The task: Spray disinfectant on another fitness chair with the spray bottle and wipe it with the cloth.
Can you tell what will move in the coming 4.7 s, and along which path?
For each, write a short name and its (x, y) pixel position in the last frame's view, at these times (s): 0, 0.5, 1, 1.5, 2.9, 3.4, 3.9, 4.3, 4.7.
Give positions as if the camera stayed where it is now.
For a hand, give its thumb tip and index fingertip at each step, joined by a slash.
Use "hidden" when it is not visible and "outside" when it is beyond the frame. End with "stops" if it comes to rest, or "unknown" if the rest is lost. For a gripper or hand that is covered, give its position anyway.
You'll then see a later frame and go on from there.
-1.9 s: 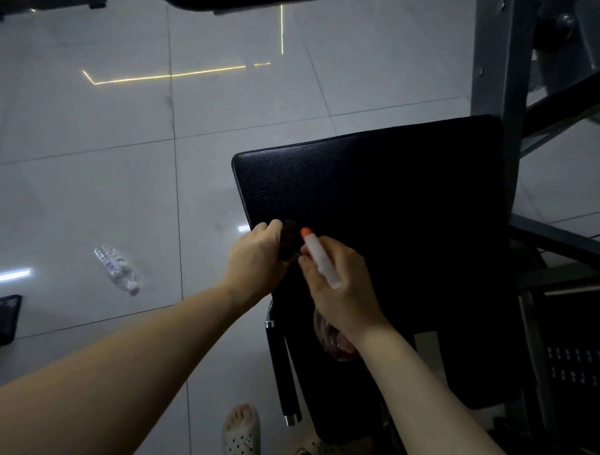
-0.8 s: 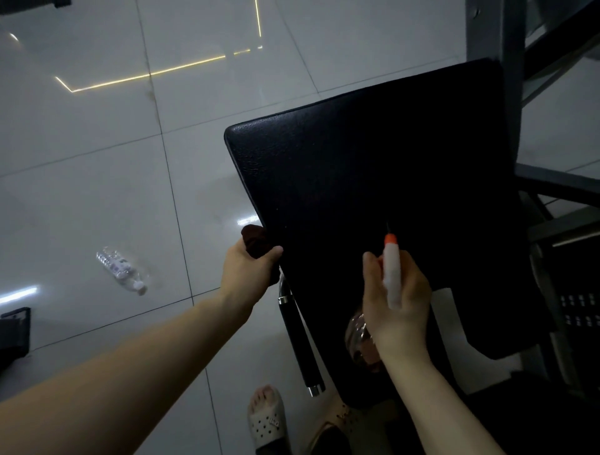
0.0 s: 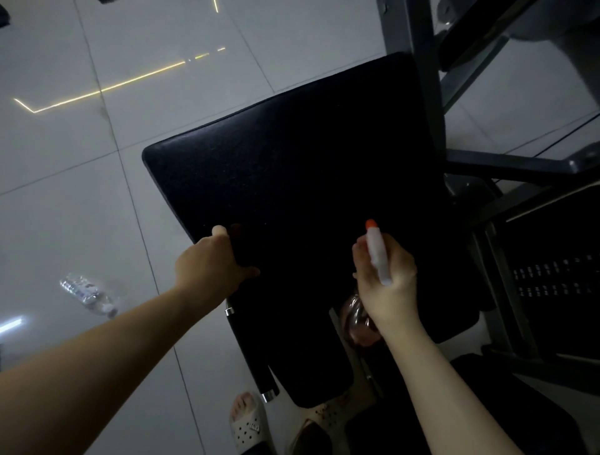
pink spray bottle with white and orange nozzle: (366, 300) (390, 301) (333, 326) (291, 390) outside outside (345, 409) (384, 391) (388, 392)
dark brown cloth: (238, 244) (244, 243) (245, 247) (244, 250) (233, 310) (255, 277) (295, 274) hidden hidden
left hand: (256, 269)/(225, 242) (259, 268)/(224, 246) (258, 269)/(225, 245) (256, 270)/(227, 245) (247, 321)/(242, 293) (259, 298)/(251, 272) (288, 311)/(287, 261) stops
right hand: (361, 243)/(358, 245) (412, 235)/(409, 239) (354, 262)/(354, 267) (303, 319)/(313, 302) (299, 443)/outside (300, 405)/(301, 426) (360, 338)/(359, 356) (413, 333)/(408, 338) (431, 346)/(430, 345)

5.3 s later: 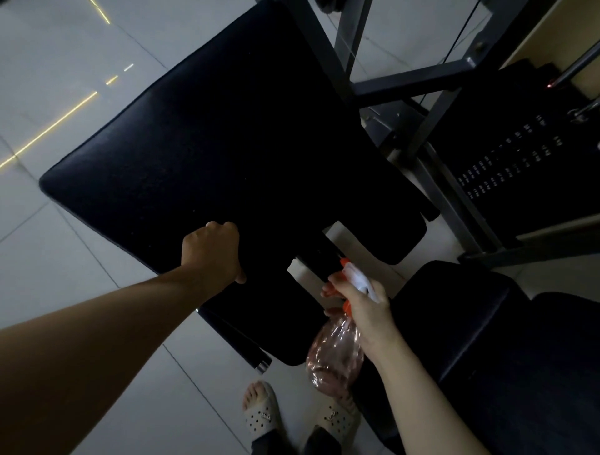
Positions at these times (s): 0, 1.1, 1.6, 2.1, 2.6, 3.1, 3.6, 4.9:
pink spray bottle with white and orange nozzle: (339, 338) outside outside (102, 433) (31, 426) outside outside outside
dark brown cloth: hidden (190, 293) (148, 320) (103, 361) (42, 366) outside outside outside
left hand: (247, 283)/(231, 241) (197, 304)/(187, 286) (161, 336)/(154, 305) (114, 335)/(104, 360) (61, 333)/(64, 326) (14, 370)/(30, 293) outside outside
right hand: (333, 279)/(342, 263) (274, 411)/(273, 413) (215, 377)/(230, 359) (153, 349)/(162, 338) (90, 329)/(107, 317) (14, 311)/(49, 287) outside/(9, 226) (62, 182)/(104, 200)

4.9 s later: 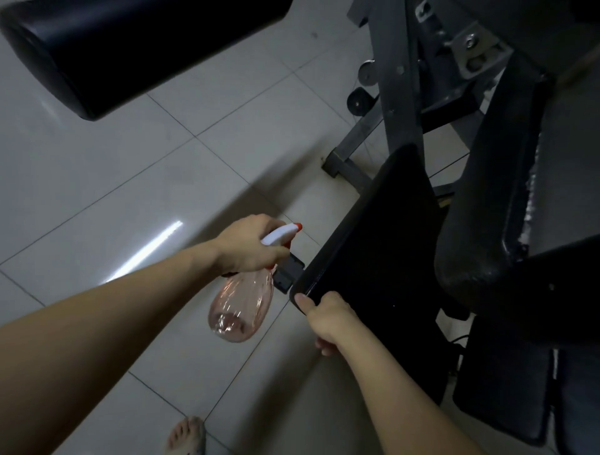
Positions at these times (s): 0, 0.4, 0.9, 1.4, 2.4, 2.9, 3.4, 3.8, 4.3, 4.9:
pink spray bottle with white and orange nozzle: (248, 289) (272, 265) (271, 273) (221, 342) outside outside outside outside outside hidden
dark brown cloth: (230, 273) (255, 249) (254, 259) hidden hidden hidden outside outside outside (380, 270)
left hand: (290, 252)/(281, 251) (311, 234)/(304, 232) (312, 244)/(307, 241) (272, 306)/(270, 297) outside unknown
right hand: (302, 295)/(326, 306) (299, 295)/(324, 310) (299, 295)/(324, 309) (301, 294)/(321, 303) outside outside outside outside outside (374, 283)/(368, 270)

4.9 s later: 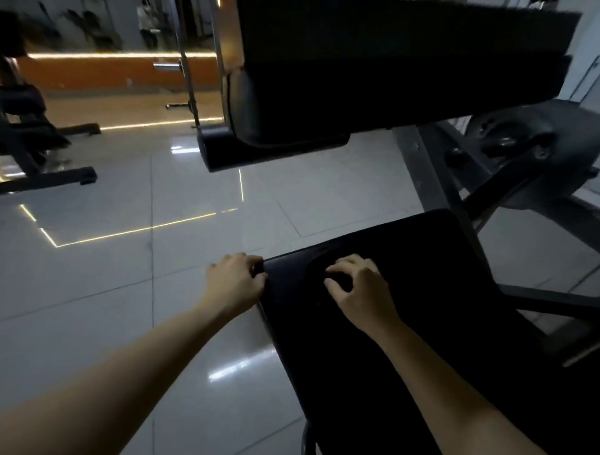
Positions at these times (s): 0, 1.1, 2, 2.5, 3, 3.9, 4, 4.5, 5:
dark brown cloth: (337, 274) (303, 249) (271, 329) (345, 294) (377, 289) (430, 218) (404, 227) (418, 235) (420, 251)
left hand: (265, 272)/(263, 269) (268, 269)/(264, 259) (262, 269)/(258, 257) (259, 269)/(258, 262) (302, 277)/(301, 262) (323, 262)/(311, 261) (325, 262)/(315, 256) (349, 257)/(338, 252) (352, 259)/(339, 252)
right hand: (324, 282)/(326, 273) (307, 245)/(313, 237) (285, 345)/(272, 316) (347, 303)/(352, 287) (379, 299)/(382, 279) (431, 222)/(435, 219) (403, 231)/(408, 228) (423, 237)/(425, 231) (416, 256)/(421, 252)

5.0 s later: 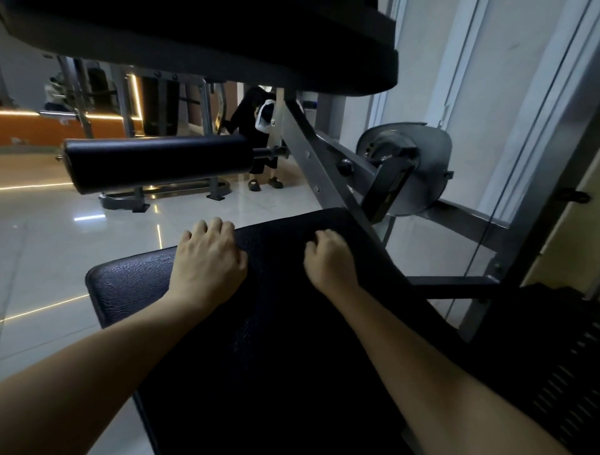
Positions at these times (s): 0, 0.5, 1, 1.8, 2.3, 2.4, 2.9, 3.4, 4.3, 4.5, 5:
dark brown cloth: (317, 239) (339, 234) (309, 254) (361, 246) (330, 262) (289, 275) (389, 262) (263, 302) (181, 397) (307, 317) (180, 414)
left hand: (239, 249)/(225, 244) (236, 248)/(224, 244) (237, 249)/(224, 244) (238, 249)/(225, 245) (239, 251)/(224, 243) (238, 252)/(224, 243) (238, 250)/(224, 242) (247, 256)/(229, 246) (176, 309)/(178, 302) (177, 306)/(174, 308) (144, 293)/(155, 280)
right hand: (312, 243)/(319, 241) (344, 238)/(349, 232) (302, 275)/(302, 258) (359, 254)/(364, 237) (321, 274)/(318, 265) (291, 291)/(283, 274) (394, 271)/(390, 259) (259, 325)/(253, 311) (179, 453)/(182, 404) (301, 340)/(307, 308) outside/(177, 412)

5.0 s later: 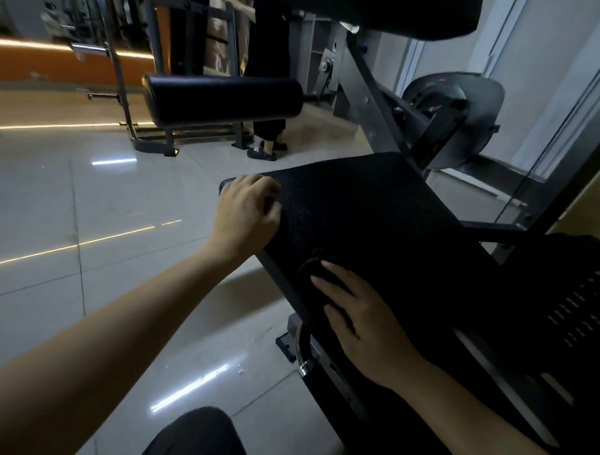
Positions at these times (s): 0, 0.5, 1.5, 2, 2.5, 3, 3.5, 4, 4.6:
dark brown cloth: (317, 276) (234, 176) (319, 270) (317, 272) (408, 366) (423, 390) (401, 309) (395, 305) (394, 321)
left hand: (272, 201)/(274, 193) (216, 191)/(222, 189) (294, 195)/(293, 197) (324, 215)/(325, 222) (323, 234)/(319, 219) (321, 236)/(316, 229) stops
right hand: (327, 303)/(311, 276) (234, 191)/(235, 170) (313, 314)/(311, 276) (309, 293)/(314, 266) (393, 393)/(394, 347) (414, 423)/(402, 372) (386, 330)/(393, 298) (384, 330)/(379, 293) (387, 343)/(374, 308)

